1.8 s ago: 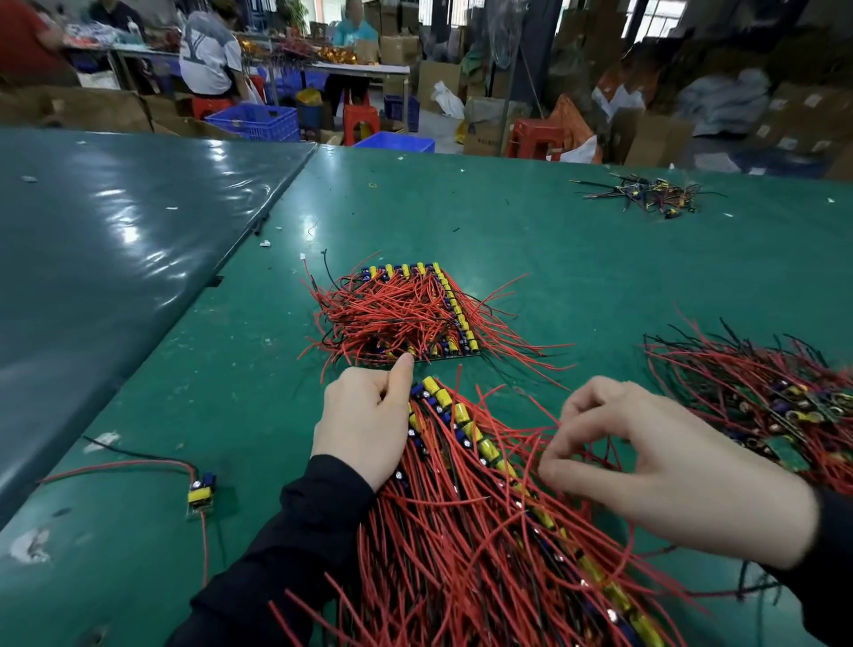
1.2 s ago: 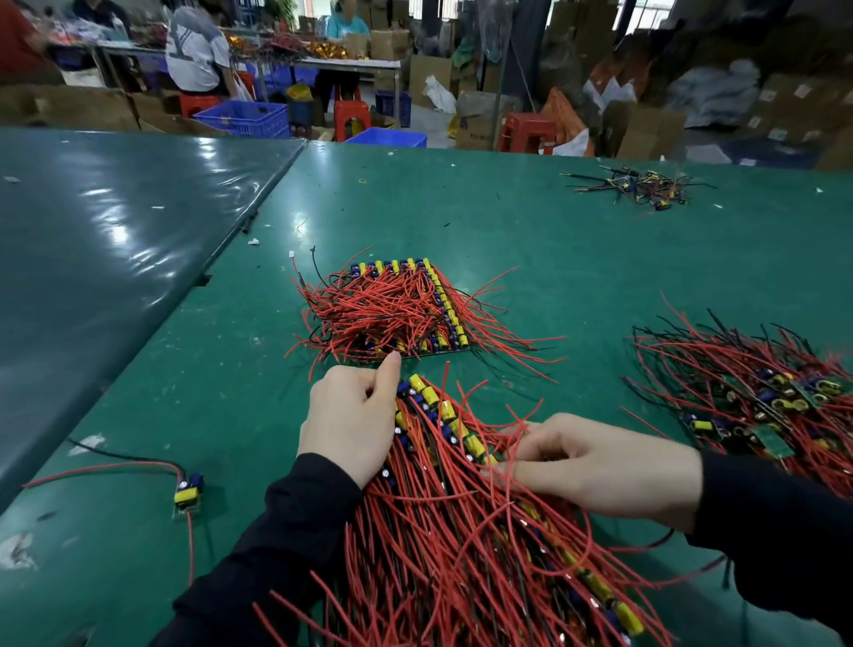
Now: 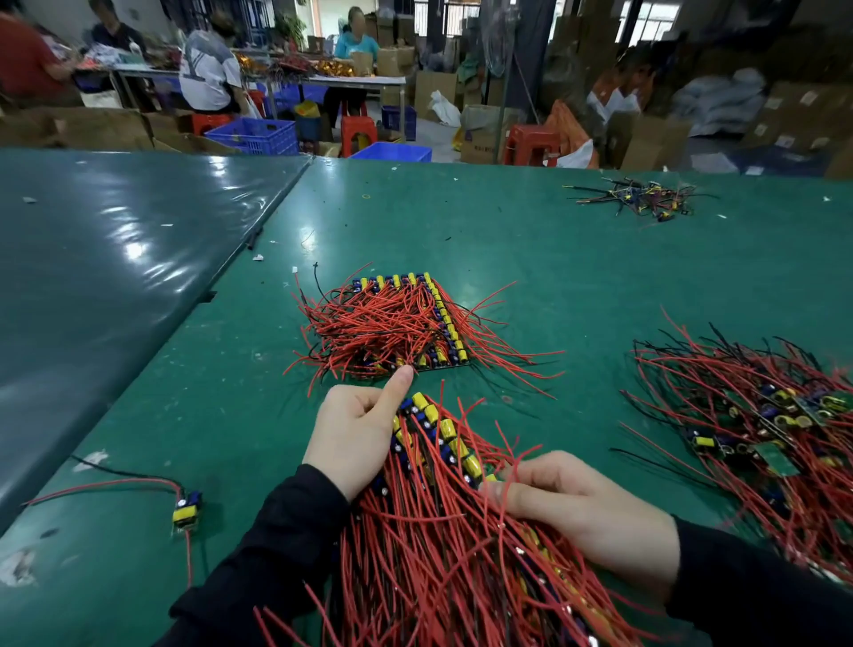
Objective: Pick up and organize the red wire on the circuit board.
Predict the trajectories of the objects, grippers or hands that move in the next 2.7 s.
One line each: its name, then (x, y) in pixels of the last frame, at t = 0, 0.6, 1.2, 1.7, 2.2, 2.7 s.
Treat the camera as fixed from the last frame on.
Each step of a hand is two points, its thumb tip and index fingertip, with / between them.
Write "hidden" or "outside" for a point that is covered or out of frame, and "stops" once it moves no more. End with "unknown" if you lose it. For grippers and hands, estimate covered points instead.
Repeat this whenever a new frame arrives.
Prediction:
large circuit board panel with red wires: (426, 534) (428, 544) (433, 558) (432, 561) (423, 560) (408, 542)
strip of circuit boards with red wires: (504, 504) (524, 514) (534, 534) (530, 535) (518, 532) (506, 520)
left hand: (413, 364)/(362, 424) (444, 470)/(430, 449) (466, 464)/(431, 454) (462, 478)/(446, 459) (442, 483)/(441, 461) (447, 480)/(441, 461)
right hand: (469, 490)/(502, 533) (496, 490)/(497, 485) (490, 505)/(498, 497) (499, 517)/(501, 521) (507, 542)/(495, 542) (498, 523)/(487, 530)

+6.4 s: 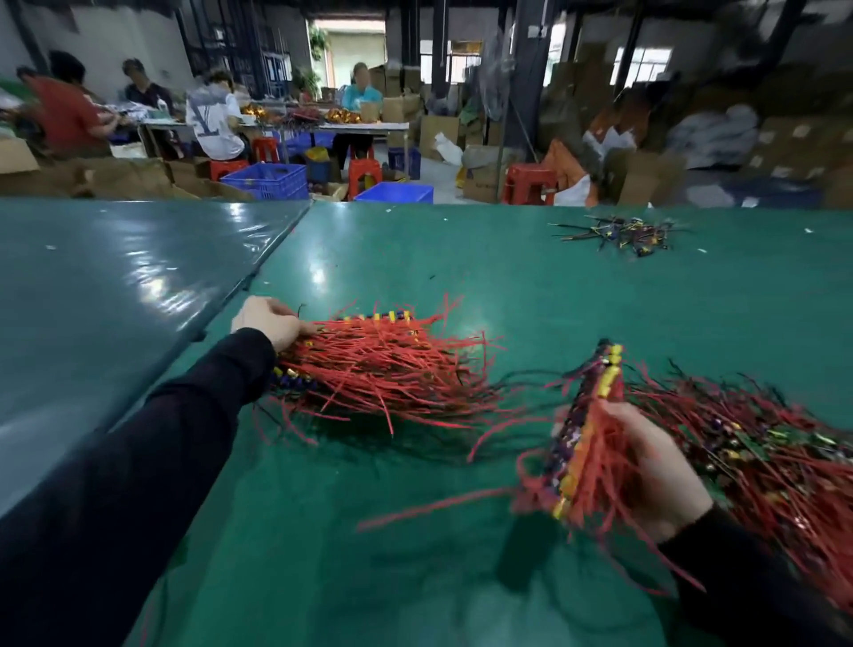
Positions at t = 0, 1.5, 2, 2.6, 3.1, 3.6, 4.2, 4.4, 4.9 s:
strip of circuit boards with red wires: (584, 434) (505, 517) (503, 527) (499, 527) (499, 532) (550, 505) (563, 516) stops
small circuit board with red and black wires: hidden (427, 517) (423, 527) (426, 526) (412, 532) (352, 448) (411, 487) (415, 503) (406, 504)
small circuit board with red and black wires: hidden (447, 517) (444, 529) (445, 532) (446, 535) (473, 471) (465, 475) stops
left hand: (319, 329)/(300, 324) (443, 532)/(451, 512) (439, 555)/(430, 531) (431, 554)/(426, 538) (422, 552)/(437, 529) (350, 473)/(367, 434) (422, 492)/(415, 473) (432, 511)/(439, 489) (407, 477)/(410, 465)
right hand: (619, 406)/(579, 421) (432, 517)/(451, 508) (442, 529)/(452, 529) (428, 531)/(447, 536) (443, 539)/(445, 550) (456, 473)/(462, 437) (413, 500)/(410, 544) (419, 531)/(423, 580) (410, 516)/(419, 574)

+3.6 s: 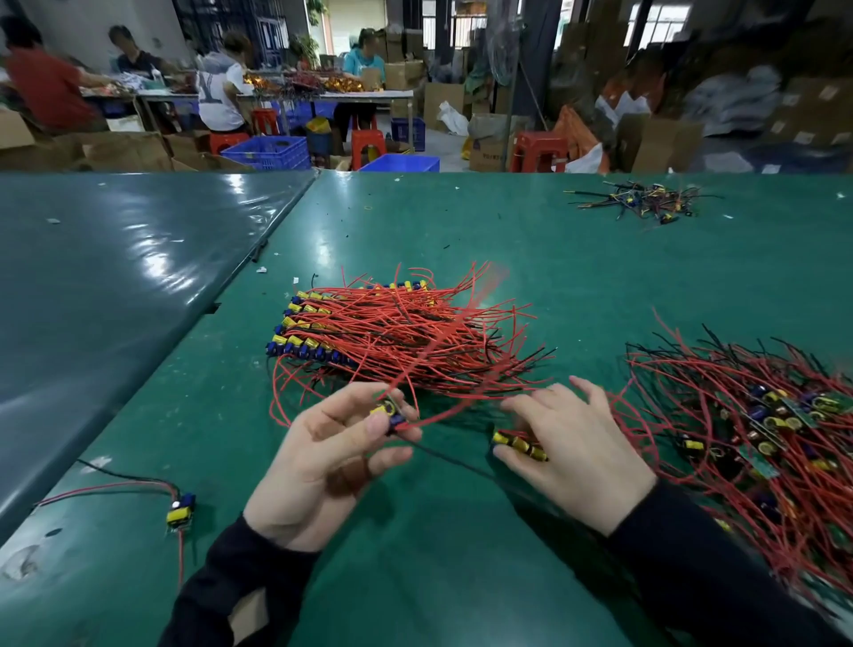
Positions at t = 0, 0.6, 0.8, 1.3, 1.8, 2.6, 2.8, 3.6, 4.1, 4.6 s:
strip of circuit boards with red wires: (586, 474) (608, 484) stops
small circuit board with red and black wires: (388, 414) (445, 455) (448, 472) (441, 473) (457, 523) (472, 531) (476, 537) (473, 570) (475, 591) (480, 476)
left hand: (390, 439)/(400, 400) (458, 461)/(449, 441) (467, 479)/(473, 458) (440, 445)/(443, 433) (477, 503)/(457, 493) (471, 477)/(468, 468) (459, 464)/(463, 442) (423, 443)/(425, 432) (401, 425)/(405, 416) (411, 410)/(419, 411)
right hand: (486, 442)/(490, 406) (447, 469)/(446, 513) (453, 501)/(459, 549) (447, 484)/(457, 543) (442, 509)/(436, 542) (447, 487)/(441, 541) (441, 493)/(433, 549) (432, 530)/(431, 588) (430, 545)/(429, 607) (473, 444)/(445, 461)

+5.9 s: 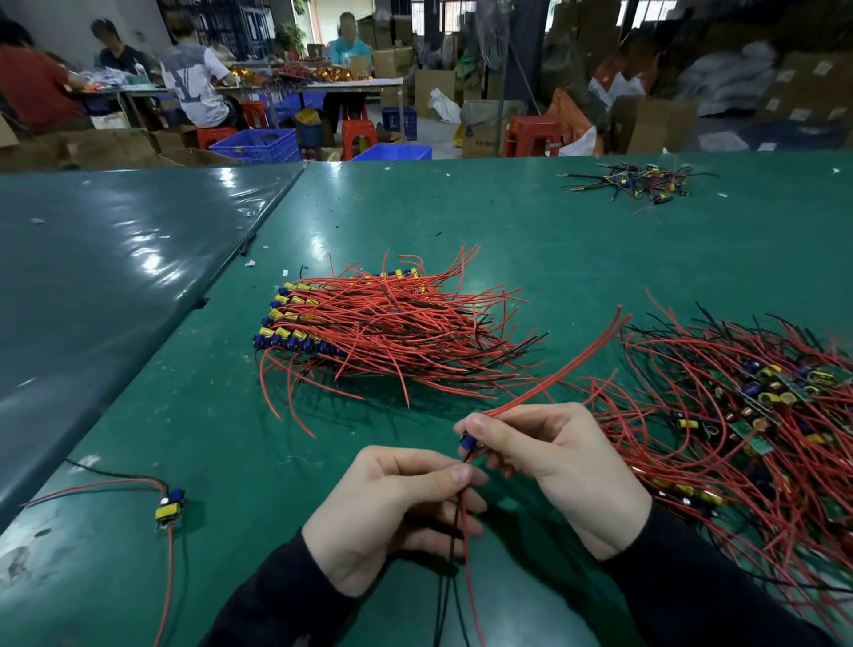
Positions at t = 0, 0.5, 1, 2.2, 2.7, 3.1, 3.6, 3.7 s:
small circuit board with red and black wires: (472, 439) (479, 440) (485, 426) (527, 383) (550, 361) (540, 352) (471, 456) (472, 466)
left hand: (476, 484)/(491, 492) (477, 476)/(481, 488) (474, 483)/(481, 490) (454, 483)/(465, 494) (439, 461)/(445, 457) (349, 389)/(363, 358) (303, 378)/(307, 358) (306, 372)/(313, 360)
right hand: (472, 424)/(454, 442) (475, 422)/(463, 451) (475, 466)/(458, 431) (508, 412)/(500, 385) (534, 383)/(528, 353) (529, 414)/(520, 374) (457, 466)/(419, 491) (428, 491)/(414, 513)

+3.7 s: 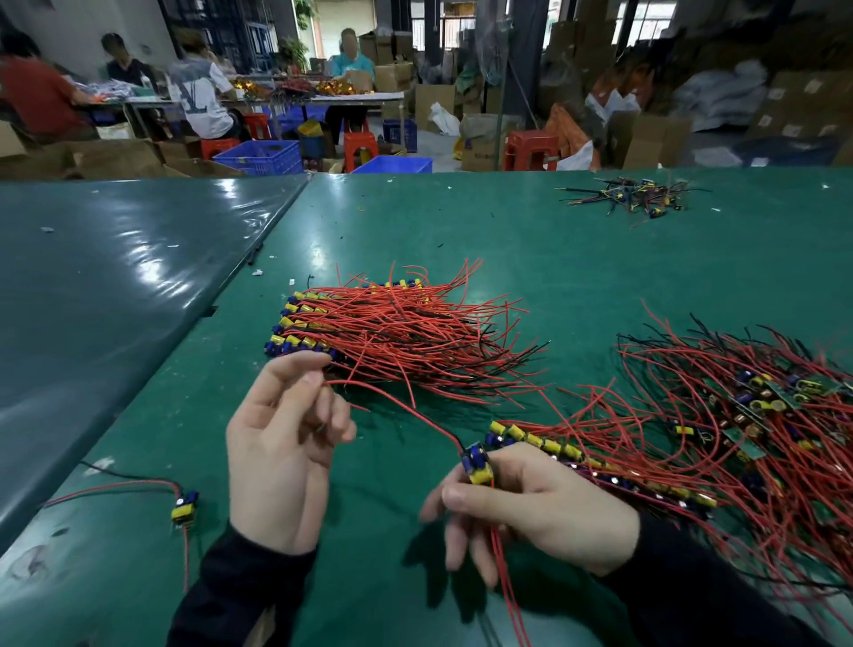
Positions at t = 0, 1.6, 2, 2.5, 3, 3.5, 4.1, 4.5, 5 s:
large circuit board panel with red wires: (373, 336) (373, 336) (373, 336) (377, 325) (380, 313) stops
strip of circuit boards with red wires: (597, 470) (597, 470) (597, 470) (563, 453) (526, 433) (522, 442) (553, 456) (618, 435) (618, 435)
small circuit board with red and black wires: (496, 434) (496, 434) (496, 434) (488, 437) (446, 419) (450, 439) (460, 449) (400, 383) (477, 449)

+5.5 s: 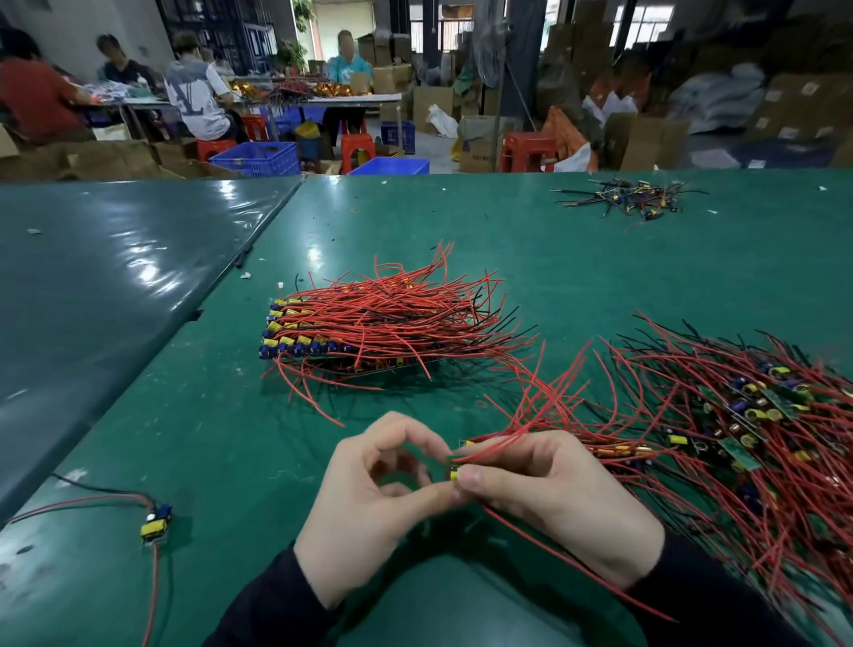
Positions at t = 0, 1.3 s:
small circuit board with red and black wires: (460, 475) (464, 513)
left hand: (473, 506)/(450, 463) (448, 461)/(455, 457)
right hand: (467, 485)/(446, 482) (443, 503)/(444, 507)

